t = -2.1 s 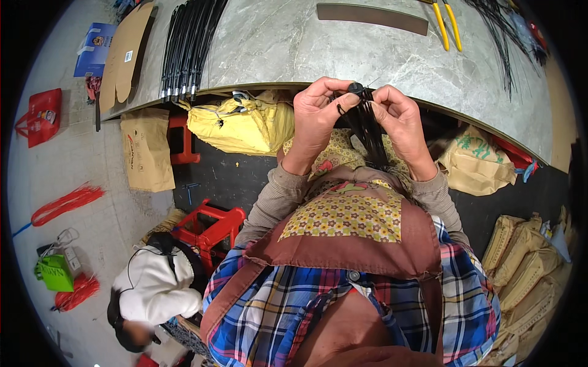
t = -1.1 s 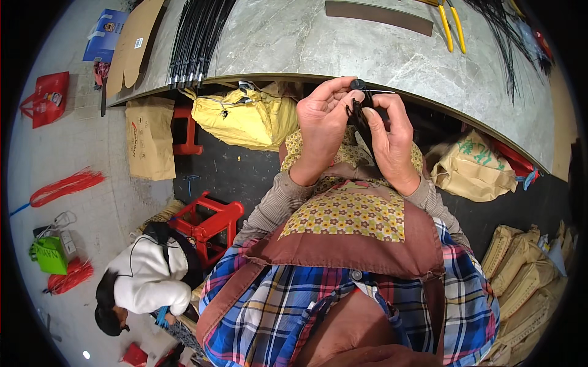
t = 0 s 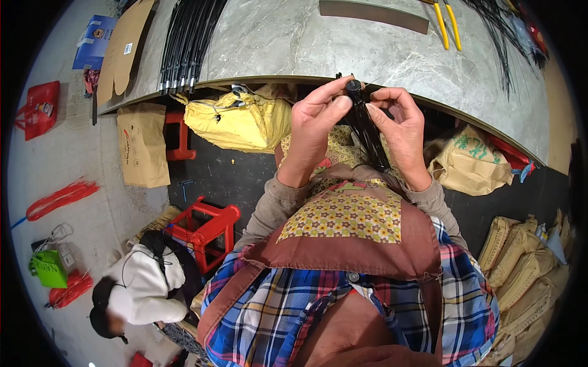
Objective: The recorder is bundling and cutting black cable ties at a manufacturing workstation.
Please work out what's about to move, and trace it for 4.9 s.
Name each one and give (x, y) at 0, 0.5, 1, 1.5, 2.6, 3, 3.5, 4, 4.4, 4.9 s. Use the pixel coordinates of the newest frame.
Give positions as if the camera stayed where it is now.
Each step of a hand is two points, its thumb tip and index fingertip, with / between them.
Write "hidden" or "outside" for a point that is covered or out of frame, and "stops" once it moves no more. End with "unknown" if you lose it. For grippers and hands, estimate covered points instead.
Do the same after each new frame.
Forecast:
black umbrella frame with bundled ribs: (365, 124) (364, 125) (363, 123) (366, 122) (371, 129) (375, 128) (378, 130) (371, 128) (378, 128) (374, 133)
yellow-handled cutting pliers: (446, 18) (446, 18) (446, 18) (446, 18) (446, 18) (446, 18) (446, 18) (446, 18) (456, 21) (430, 113)
left hand: (348, 100)/(353, 81) (355, 100)/(359, 81) (355, 95)/(362, 79) (357, 92)/(364, 76) (368, 105)/(373, 94) (372, 109)/(376, 95) (376, 117)/(379, 101) (370, 109)/(374, 94) (375, 111)/(378, 95) (377, 114)/(376, 98)
right hand: (368, 111)/(374, 98) (366, 111)/(371, 98) (367, 109)/(373, 99) (369, 106)/(376, 94) (384, 105)/(387, 95) (387, 105)/(388, 99) (387, 105)/(392, 99) (432, 31)/(443, 20) (445, 15)/(454, 16) (432, 133)/(424, 119)

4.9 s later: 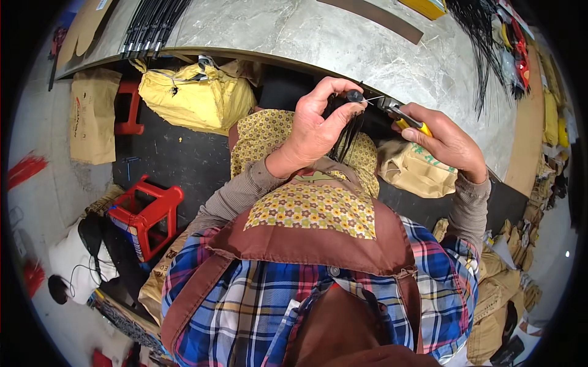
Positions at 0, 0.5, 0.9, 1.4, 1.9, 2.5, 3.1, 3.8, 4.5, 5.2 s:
black umbrella frame with bundled ribs: (348, 128) (352, 132) (352, 128) (345, 131) (343, 131) (346, 140) (348, 135) (348, 134) (343, 130) (338, 126)
yellow-handled cutting pliers: (407, 119) (401, 119) (401, 107) (397, 115) (395, 118) (392, 134) (394, 133) (398, 135) (404, 128) (384, 126)
left hand: (355, 110)/(358, 95) (362, 115)/(362, 99) (358, 110)/(361, 95) (358, 114)/(358, 98) (358, 117)/(358, 101) (365, 127)/(367, 113) (361, 118)/(362, 103) (358, 118)/(361, 103) (355, 113)/(358, 100) (344, 109)/(346, 97)
right hand: (406, 138)/(398, 123) (402, 133)/(397, 117) (414, 109)/(412, 92) (409, 128)/(407, 106) (394, 136)/(399, 110) (394, 170)/(387, 153) (393, 163)/(388, 135) (403, 153)/(392, 131) (399, 148)/(410, 153) (385, 143)/(394, 147)

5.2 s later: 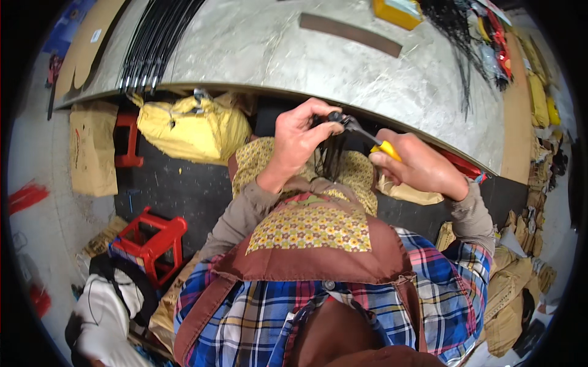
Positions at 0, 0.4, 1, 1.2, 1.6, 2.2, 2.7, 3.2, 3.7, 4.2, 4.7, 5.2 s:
black umbrella frame with bundled ribs: (332, 147) (320, 135) (291, 132) (276, 134) (308, 132) (396, 148) (365, 151) (362, 152) (356, 150) (343, 145) (338, 140) (339, 140)
yellow-handled cutting pliers: (375, 141) (394, 84) (424, 43) (419, 52) stops
left hand: (335, 130)/(337, 119) (319, 114)/(317, 95) (302, 122)/(290, 113) (273, 116)/(268, 114) (261, 104)/(275, 108) (342, 153)/(348, 154) (353, 137)/(356, 133) (353, 148)/(357, 141) (348, 142)/(352, 127) (339, 141)/(340, 126) (338, 125)/(341, 115) (339, 126)/(344, 117)
right hand: (377, 158)/(387, 161) (390, 88)/(391, 92) (409, 46)/(422, 41) (373, 110)/(367, 102) (329, 161)/(333, 137) (367, 153)/(371, 131) (364, 152)/(367, 125) (364, 156)/(366, 135) (360, 151)/(366, 131) (348, 133)/(357, 123) (357, 124)/(360, 117) (352, 130)/(350, 121)

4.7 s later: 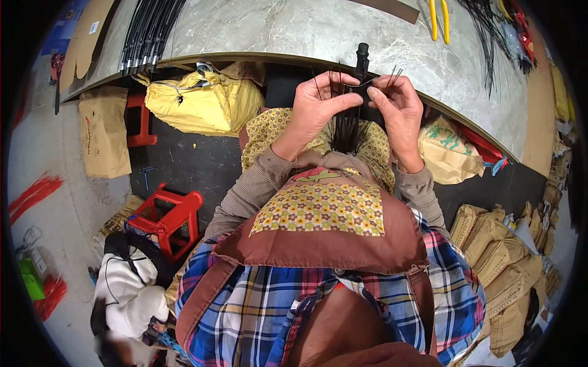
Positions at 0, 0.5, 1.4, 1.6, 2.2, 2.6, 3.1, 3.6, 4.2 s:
black umbrella frame with bundled ribs: (353, 108) (354, 108) (355, 105) (355, 105) (356, 105) (356, 106) (367, 109) (372, 109) (374, 111)
right hand: (373, 91)/(377, 84) (368, 98)/(366, 88) (368, 94)/(367, 82) (369, 95)/(368, 83) (370, 98)/(371, 88) (369, 100)/(375, 86) (379, 99)/(384, 87) (386, 106)/(388, 100) (391, 107)/(394, 106)

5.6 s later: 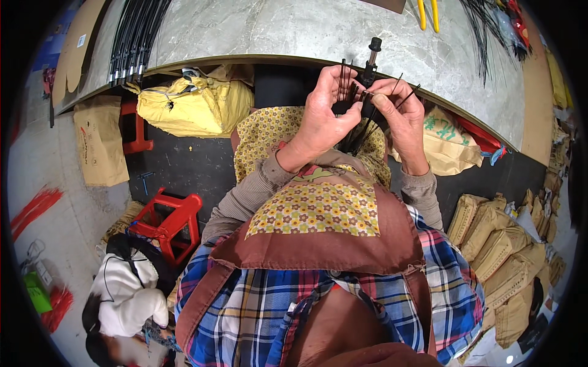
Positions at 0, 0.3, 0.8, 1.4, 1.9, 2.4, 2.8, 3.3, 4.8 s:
black umbrella frame with bundled ribs: (365, 108) (361, 108) (358, 110) (363, 110) (366, 110) (366, 111) (365, 114) (329, 100) (311, 105)
left hand: (357, 104)/(354, 76) (359, 105)/(358, 78) (362, 100)/(364, 89) (365, 98)/(368, 91) (366, 99)/(361, 79) (367, 101)/(361, 79) (366, 103)/(361, 75) (321, 90)/(315, 72) (306, 92)/(300, 80)
right hand: (374, 101)/(377, 97) (374, 100)/(376, 96) (374, 98)/(375, 95) (374, 76)/(368, 72) (378, 73)/(373, 70) (377, 78)/(376, 76) (376, 80)/(373, 81) (347, 97)/(343, 93) (321, 100)/(322, 94)

